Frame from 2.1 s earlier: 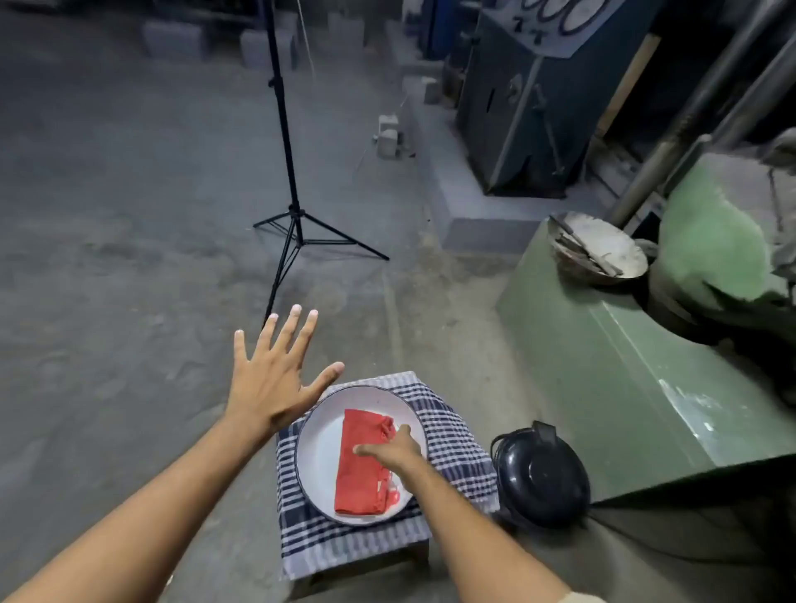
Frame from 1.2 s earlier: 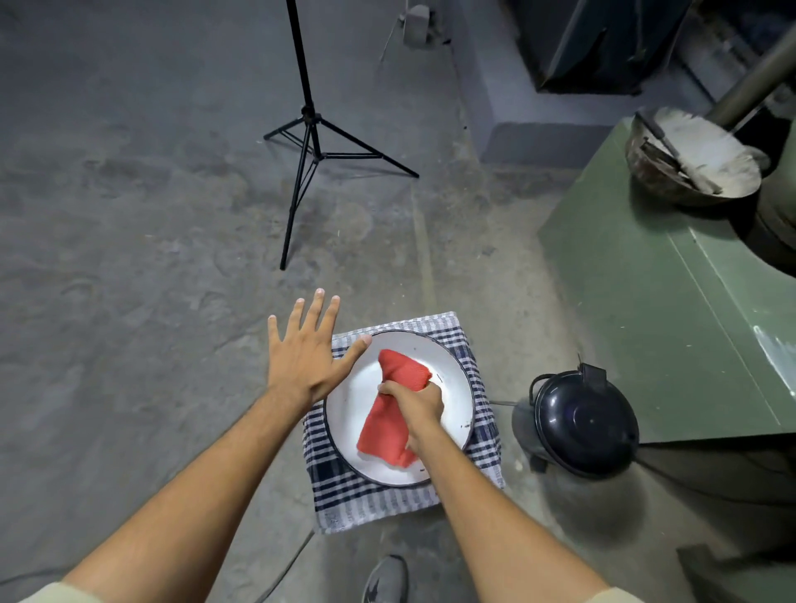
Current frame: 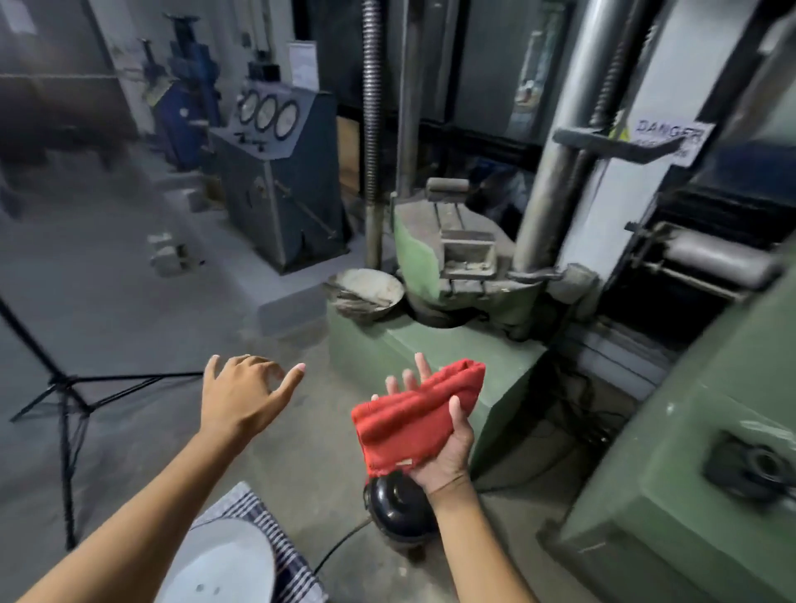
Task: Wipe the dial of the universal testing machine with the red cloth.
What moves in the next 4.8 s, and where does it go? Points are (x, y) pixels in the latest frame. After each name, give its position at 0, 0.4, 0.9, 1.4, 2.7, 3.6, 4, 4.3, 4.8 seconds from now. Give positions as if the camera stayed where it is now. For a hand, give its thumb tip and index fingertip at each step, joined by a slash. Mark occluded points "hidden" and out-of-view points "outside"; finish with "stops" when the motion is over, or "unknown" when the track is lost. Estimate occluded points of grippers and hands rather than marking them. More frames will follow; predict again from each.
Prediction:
red cloth: (414, 418) (704, 453) outside outside outside outside outside outside outside
left hand: (309, 365)/(284, 395) (565, 349)/(515, 361) outside outside outside outside outside outside outside
right hand: (437, 394)/(416, 365) (787, 429)/(687, 373) outside outside outside outside outside outside outside

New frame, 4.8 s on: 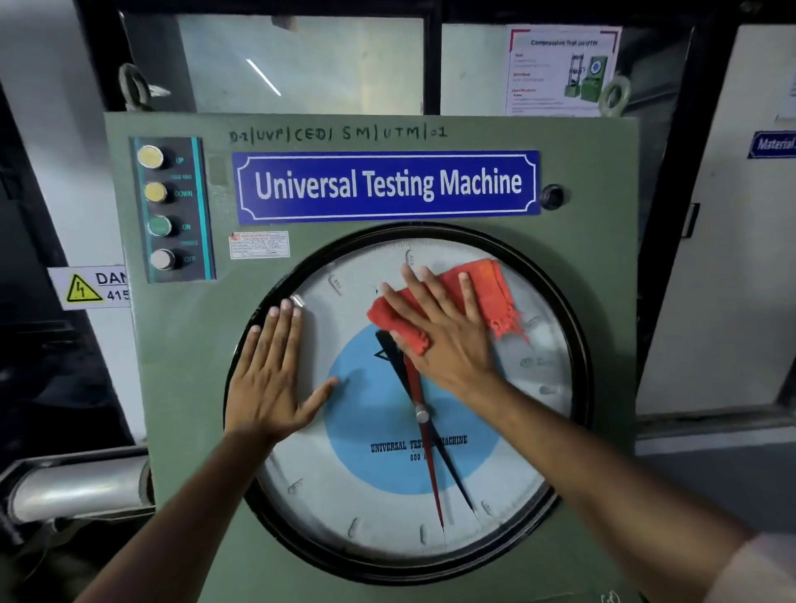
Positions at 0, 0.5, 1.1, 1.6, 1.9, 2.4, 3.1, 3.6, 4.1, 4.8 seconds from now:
red cloth: (448, 303) (413, 281) (428, 346) (439, 337) (504, 375) (499, 358) (510, 319) (502, 327) (502, 301) (376, 269)
left hand: (330, 371)/(287, 309) (329, 374)/(286, 313) (329, 375)/(288, 313) (331, 375)/(289, 314) (345, 356)/(307, 290) (347, 354)/(309, 288) (348, 357)/(311, 289) (348, 357)/(310, 289) (347, 357)/(311, 288) (343, 357)/(290, 295)
right hand: (395, 320)/(392, 270) (365, 291)/(381, 237) (379, 355)/(391, 304) (390, 343)/(398, 291) (454, 369)/(471, 327) (449, 353)/(465, 306) (466, 320)/(484, 278) (459, 341)/(479, 297) (451, 291)/(480, 247) (321, 288)/(330, 229)

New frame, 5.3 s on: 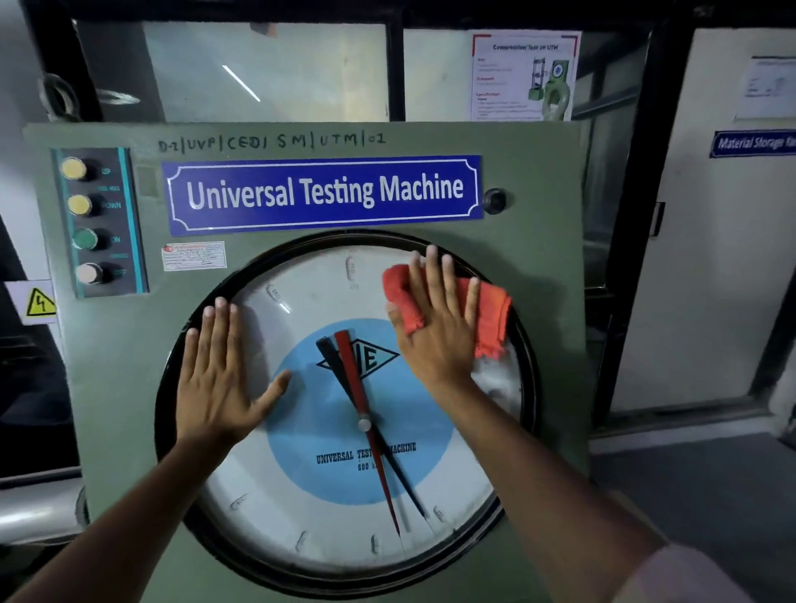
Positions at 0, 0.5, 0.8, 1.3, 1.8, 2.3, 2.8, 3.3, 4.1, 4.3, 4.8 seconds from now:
red cloth: (448, 308) (496, 379) (486, 377) (477, 346) (470, 338) (341, 283) (348, 257) (289, 269) (511, 393) (510, 435) (379, 313)
left hand: (283, 369)/(227, 307) (294, 355)/(253, 290) (302, 358)/(256, 298) (301, 357)/(254, 297) (294, 360)/(242, 300) (261, 387)/(207, 330) (259, 372)/(207, 316) (249, 359)/(190, 312) (264, 357)/(216, 310) (263, 367)/(218, 321) (246, 377)/(205, 330)
right hand: (400, 300)/(425, 256) (445, 347)/(476, 311) (440, 361)/(474, 326) (429, 335)/(464, 300) (419, 315)/(458, 281) (306, 287)/(316, 229) (280, 228)/(309, 194) (236, 271)/(239, 213) (480, 367)/(519, 339) (478, 399)/(522, 380) (325, 285)/(363, 243)

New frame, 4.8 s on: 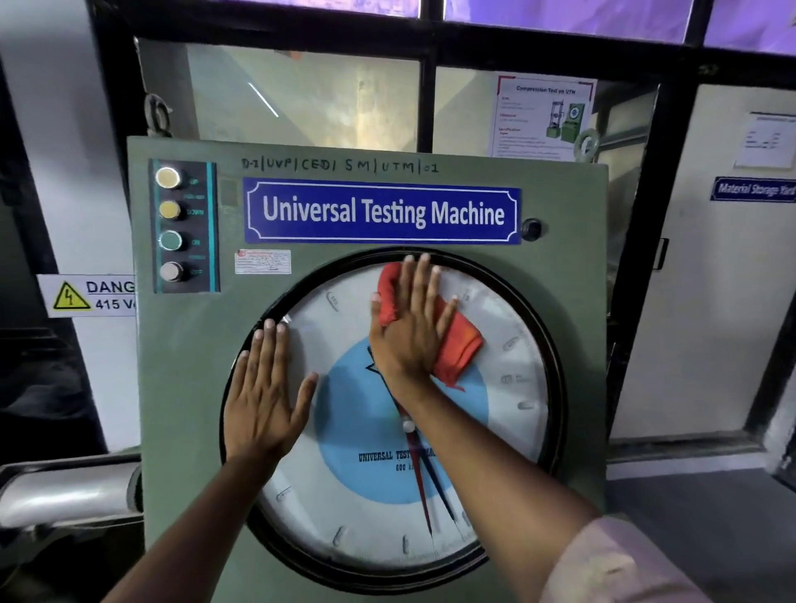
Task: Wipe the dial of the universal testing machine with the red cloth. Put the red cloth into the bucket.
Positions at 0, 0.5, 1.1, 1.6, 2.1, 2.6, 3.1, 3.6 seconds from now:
red cloth: (429, 323) (391, 354) (226, 390) outside hidden hidden hidden hidden
left hand: (308, 375)/(272, 330) (290, 363)/(248, 307) outside unknown
right hand: (382, 295)/(418, 260) (384, 311)/(396, 264) (148, 332)/(173, 257) outside unknown

